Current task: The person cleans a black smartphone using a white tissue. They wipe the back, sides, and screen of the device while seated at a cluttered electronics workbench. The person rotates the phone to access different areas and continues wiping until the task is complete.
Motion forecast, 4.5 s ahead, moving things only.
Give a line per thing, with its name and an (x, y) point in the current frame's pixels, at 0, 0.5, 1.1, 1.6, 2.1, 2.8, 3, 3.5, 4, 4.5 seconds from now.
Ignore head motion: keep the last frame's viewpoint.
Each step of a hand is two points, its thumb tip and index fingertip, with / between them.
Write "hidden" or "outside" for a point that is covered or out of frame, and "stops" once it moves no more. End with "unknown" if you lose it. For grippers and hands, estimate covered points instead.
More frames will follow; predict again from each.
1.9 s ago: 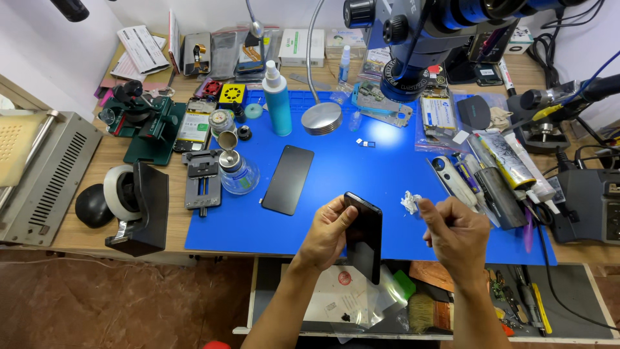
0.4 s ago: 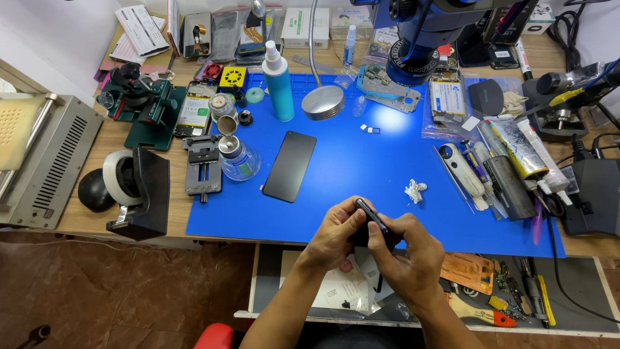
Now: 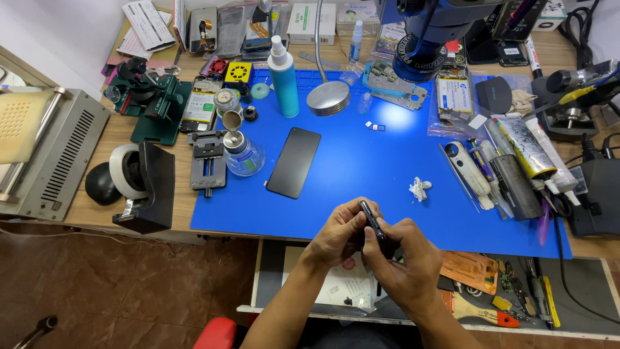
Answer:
black smartphone: (376, 231) (370, 233) (345, 250) (335, 247) (327, 234) (345, 232) (349, 227) (358, 232) (360, 236) (354, 232)
crumpled white tissue: (419, 188) (419, 188) (419, 188) (413, 181) (405, 179) (393, 213) (370, 221) (375, 220) (371, 229) (373, 223)
left hand: (366, 214)/(375, 218) (362, 218)/(370, 224) (351, 218)/(356, 212) (333, 206)/(338, 206) (315, 195)/(328, 197) (348, 226)/(349, 210) (357, 232)/(358, 213) (366, 234)/(364, 218) (367, 238)/(364, 223) (360, 233)/(360, 215)
right hand: (370, 232)/(381, 234) (356, 244)/(376, 230) (416, 202)/(407, 207) (416, 177)/(415, 176) (401, 183)/(404, 171) (386, 220)/(393, 194) (376, 227)/(375, 217) (378, 221)/(382, 216) (374, 230)/(376, 225) (379, 226)/(376, 216)

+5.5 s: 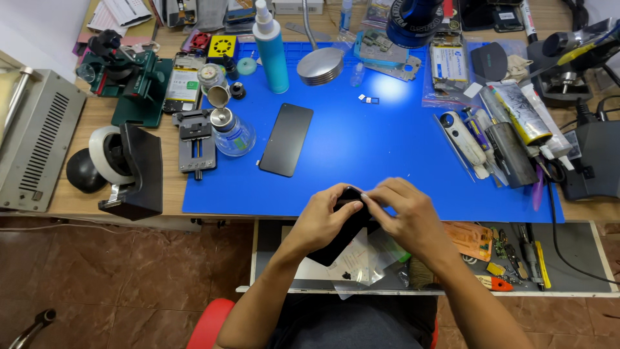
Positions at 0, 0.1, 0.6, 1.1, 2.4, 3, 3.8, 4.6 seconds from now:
black smartphone: (339, 231) (340, 233) (346, 223) (342, 228) (337, 223) (337, 231) (335, 225) (365, 207)
crumpled white tissue: (364, 194) (353, 186) (390, 196) (360, 191) (367, 190) (364, 191) (380, 199) (397, 178)
left hand: (364, 203)/(368, 192) (360, 199)/(365, 188) (362, 202)/(367, 192) (361, 203)/(366, 192) (361, 200)/(365, 189) (353, 199)/(360, 195) (350, 195)/(357, 192) (377, 209)/(389, 201)
right hand: (366, 198)/(366, 200) (354, 188)/(356, 193) (393, 197)/(391, 199) (360, 193)/(360, 193) (367, 191)/(369, 193) (363, 195)/(363, 195) (378, 204)/(377, 206) (401, 225)/(394, 186)

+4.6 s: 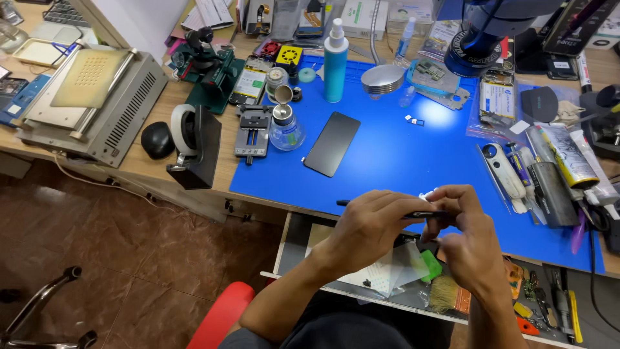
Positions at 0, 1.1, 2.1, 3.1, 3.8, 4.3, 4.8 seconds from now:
black smartphone: (405, 212) (413, 241) (404, 275) (367, 244) (372, 217) (367, 214) (364, 222)
left hand: (419, 213)/(432, 205) (417, 241)/(433, 238) (407, 279)/(423, 276) (373, 221)/(383, 217) (384, 198)/(390, 195) (373, 197)/(383, 189) (371, 205)/(380, 194)
right hand: (436, 237)/(432, 201) (455, 227)/(447, 221) (415, 281)/(429, 271) (425, 239)/(419, 230) (388, 232)/(399, 220) (420, 203)/(427, 180) (425, 187)/(424, 184)

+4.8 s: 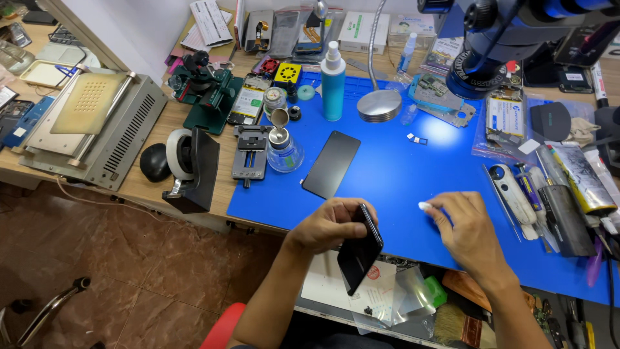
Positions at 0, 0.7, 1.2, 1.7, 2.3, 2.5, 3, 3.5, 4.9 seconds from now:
black smartphone: (359, 250) (357, 283) (349, 284) (348, 283) (347, 250) (363, 223) (370, 216) (380, 218) (363, 236)
crumpled white tissue: (425, 207) hidden hidden hidden (379, 165) (442, 193) (440, 206) (416, 213) (407, 225)
left hand: (367, 232)/(377, 220) (363, 264)/(373, 250) (358, 264)/(367, 253) (357, 263)/(365, 253) (361, 237)/(370, 219) (383, 216)/(388, 201) (393, 207)/(396, 195) (399, 207)/(403, 195) (387, 223)/(384, 206)
right hand: (426, 209)/(425, 206) (277, 152)/(295, 130) (284, 136)/(290, 118) (282, 130)/(282, 128) (365, 171)/(368, 156) (427, 185)/(427, 193) (437, 213)/(439, 191) (418, 217)/(414, 208) (408, 229)/(407, 232)

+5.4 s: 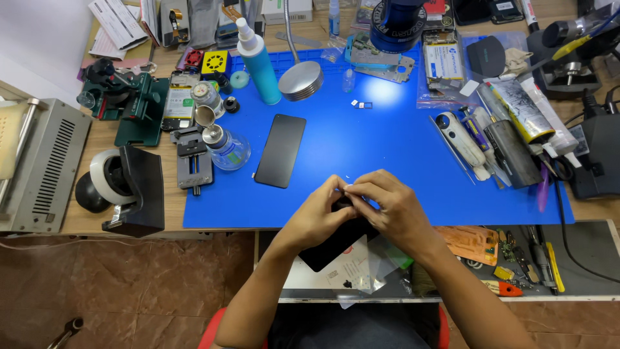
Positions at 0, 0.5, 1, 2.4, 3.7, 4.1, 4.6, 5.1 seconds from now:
black smartphone: (337, 236) (326, 216) (330, 238) (317, 217) (324, 231) (324, 229) (329, 228) (328, 221)
crumpled white tissue: (347, 189) (366, 201) (406, 183) (370, 208) (350, 188) (369, 171) (357, 182) (340, 219)
left hand: (358, 213)/(353, 196) (340, 196)/(334, 178) (339, 219)/(341, 196) (326, 188)/(321, 164) (339, 205)/(344, 174) (337, 204)/(345, 171) (344, 204)/(347, 168) (342, 191)/(347, 169)
right hand: (350, 192)/(349, 194) (368, 205)/(366, 208) (411, 185)/(404, 180) (375, 206)/(365, 199) (356, 183)/(352, 184) (374, 166)/(366, 161) (362, 180)/(357, 178) (346, 230)/(334, 226)

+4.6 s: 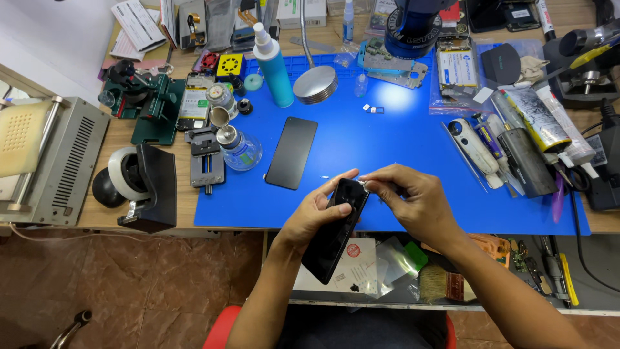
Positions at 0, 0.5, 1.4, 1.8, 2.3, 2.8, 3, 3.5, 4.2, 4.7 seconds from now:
black smartphone: (335, 231) (335, 224) (335, 196) (342, 199) (336, 183) (339, 166) (336, 166) (335, 165) (357, 225) (353, 218)
crumpled white tissue: (365, 185) (348, 222) (362, 229) (367, 188) (375, 190) (383, 191) (376, 192) (388, 214) (400, 182) (379, 190)
left hand: (351, 207)/(355, 171) (349, 194)/(354, 173) (337, 177)/(328, 160) (349, 204)/(339, 161) (341, 187)/(341, 176) (362, 186)/(340, 154) (363, 186)/(336, 155) (345, 175)/(328, 150) (370, 223)/(374, 180) (365, 208)/(368, 173)
right hand: (370, 183)/(365, 181) (353, 232)/(341, 228) (366, 225)/(358, 220) (369, 189)/(367, 182) (345, 271)/(337, 275) (384, 195)/(385, 188) (383, 194)/(378, 191) (390, 207)/(385, 201) (403, 178)/(394, 176) (391, 191)/(377, 191)

